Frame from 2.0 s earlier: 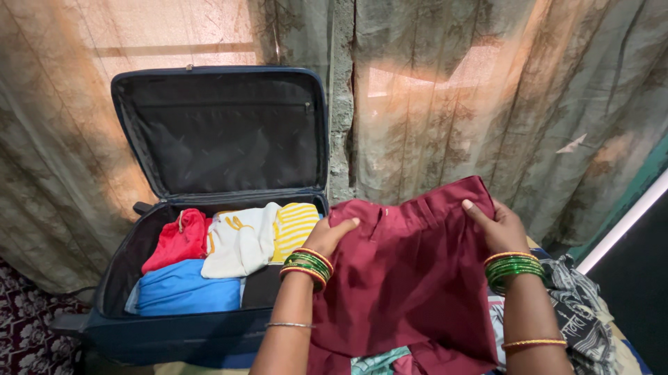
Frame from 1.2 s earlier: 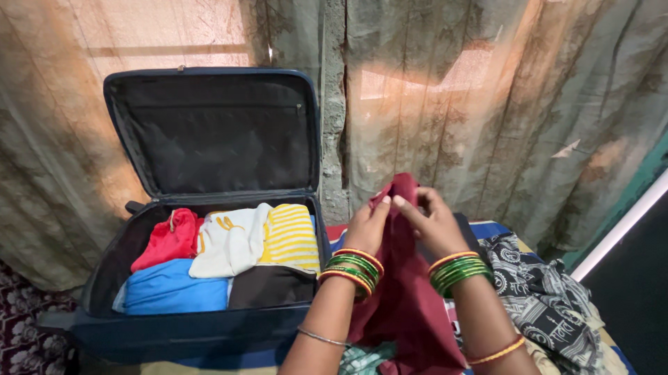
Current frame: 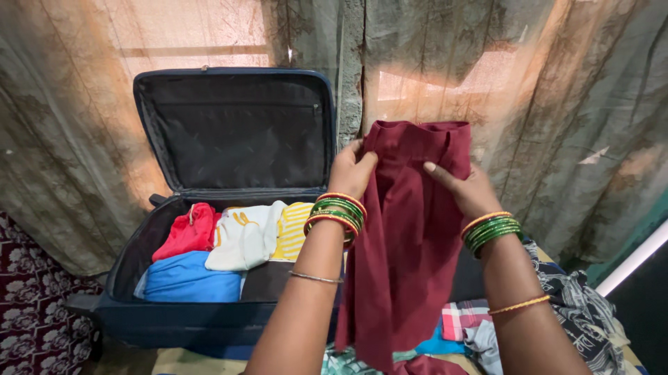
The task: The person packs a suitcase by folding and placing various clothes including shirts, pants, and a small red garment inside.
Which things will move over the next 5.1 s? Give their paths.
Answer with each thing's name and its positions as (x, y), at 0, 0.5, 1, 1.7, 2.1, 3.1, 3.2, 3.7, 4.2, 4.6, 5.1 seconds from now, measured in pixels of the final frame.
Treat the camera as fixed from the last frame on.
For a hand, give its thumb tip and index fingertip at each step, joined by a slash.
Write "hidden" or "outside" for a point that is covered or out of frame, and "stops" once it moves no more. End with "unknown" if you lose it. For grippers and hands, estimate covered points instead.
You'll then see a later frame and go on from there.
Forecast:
maroon shorts: (405, 234) (409, 225) (410, 243) (406, 257) (408, 261) (411, 281) (410, 282) (403, 292) (398, 290) (397, 295) (414, 283)
left hand: (374, 153)/(378, 141) (374, 160)/(370, 150) (373, 184)/(379, 176) (362, 191)/(371, 196) (400, 202)/(403, 201) (402, 228)/(404, 231) (401, 246)/(392, 245) (384, 223)/(388, 230) (389, 216)/(376, 229) (394, 218)/(392, 232) (373, 235)/(392, 268)
right hand: (429, 168)/(429, 161) (435, 167)/(425, 162) (444, 174)/(426, 174) (424, 196)/(403, 192) (415, 201)/(409, 192) (425, 209)/(415, 213) (429, 211)/(417, 216) (416, 238)/(410, 241) (405, 267)/(405, 219) (406, 262)/(410, 235) (407, 251)/(412, 239)

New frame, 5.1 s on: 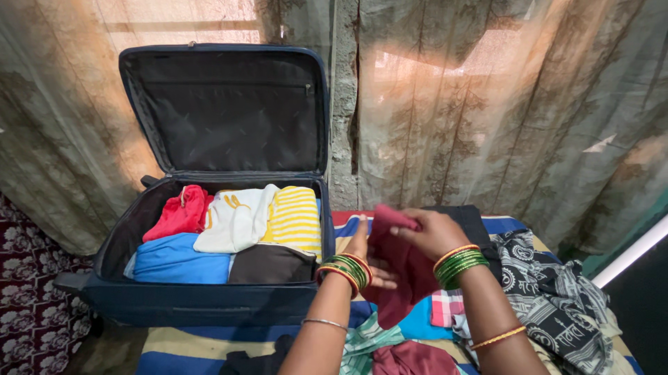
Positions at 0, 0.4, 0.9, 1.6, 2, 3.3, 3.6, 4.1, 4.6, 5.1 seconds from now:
maroon shorts: (402, 266) (401, 274) (402, 258) (374, 251) (323, 235) (246, 231) (246, 234) (227, 216) (231, 218) (227, 222)
left hand: (363, 218)/(383, 250) (377, 246)/(387, 244) (375, 247)/(377, 240) (353, 228)/(364, 227) (305, 211)/(315, 203) (238, 221)/(234, 212) (239, 237)/(226, 223) (227, 230)/(220, 211) (226, 241)/(222, 226) (198, 227)/(212, 224)
right hand: (394, 233)/(400, 221) (392, 240)/(385, 243) (418, 233)/(397, 246) (386, 228)/(385, 211) (332, 214)/(339, 194) (254, 224)/(272, 205) (261, 238)/(273, 215) (235, 238)/(250, 213) (240, 252)/(256, 233) (274, 222)/(279, 218)

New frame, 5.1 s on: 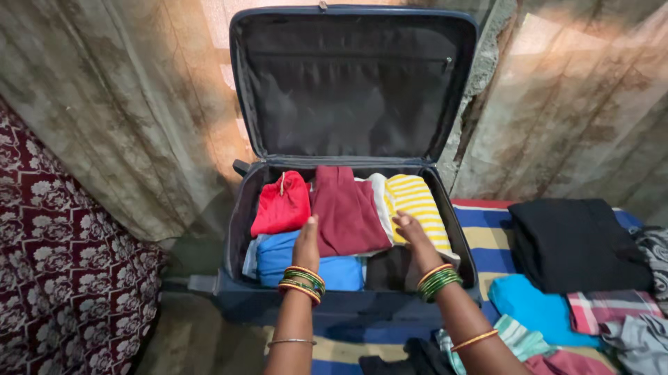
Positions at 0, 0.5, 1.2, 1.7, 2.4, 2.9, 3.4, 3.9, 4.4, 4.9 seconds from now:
pink elastic-waist pants: (566, 366) (566, 366) (566, 366) outside (624, 331) (605, 294) (541, 276) (553, 284) (533, 285) (578, 287)
left hand: (311, 223)/(315, 217) (319, 235)/(331, 222) (480, 288)/(495, 289) (534, 308)/(536, 311) (619, 339)/(571, 301) (550, 281)/(533, 274) (522, 247)/(502, 217) (504, 229)/(507, 217) (482, 234)/(488, 240) (569, 238)/(527, 213)
right hand: (404, 221)/(397, 213) (458, 229)/(444, 219) (555, 313)/(563, 301) outside (609, 289)/(594, 280) (611, 252)/(597, 262) (543, 259)/(557, 236) (539, 252)/(532, 238) (534, 256)/(536, 231) (555, 246)/(552, 219)

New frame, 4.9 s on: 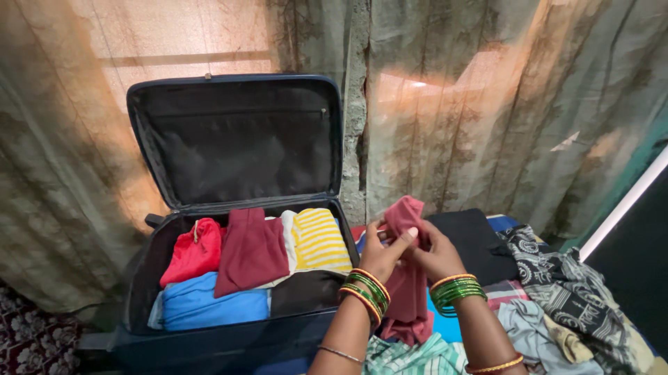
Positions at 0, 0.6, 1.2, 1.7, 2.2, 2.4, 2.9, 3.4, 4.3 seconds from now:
pink elastic-waist pants: (408, 269) (425, 271) (433, 266) (470, 277) (461, 279) (458, 272) (448, 263) (478, 266) (466, 285)
left hand: (410, 235)/(389, 221) (406, 228)/(394, 217) (396, 228)/(389, 218) (450, 237)/(433, 223) (429, 216)/(417, 217) (413, 214)/(406, 218) (379, 218)/(374, 223) (450, 251)/(448, 262) (407, 237)/(391, 234)
right hand: (406, 243)/(404, 223) (421, 248)/(419, 218) (442, 220)/(433, 218) (446, 221)/(435, 218) (440, 251)/(429, 229) (450, 253)/(437, 233) (465, 209)/(455, 216) (484, 197)/(472, 190) (457, 223)/(457, 228)

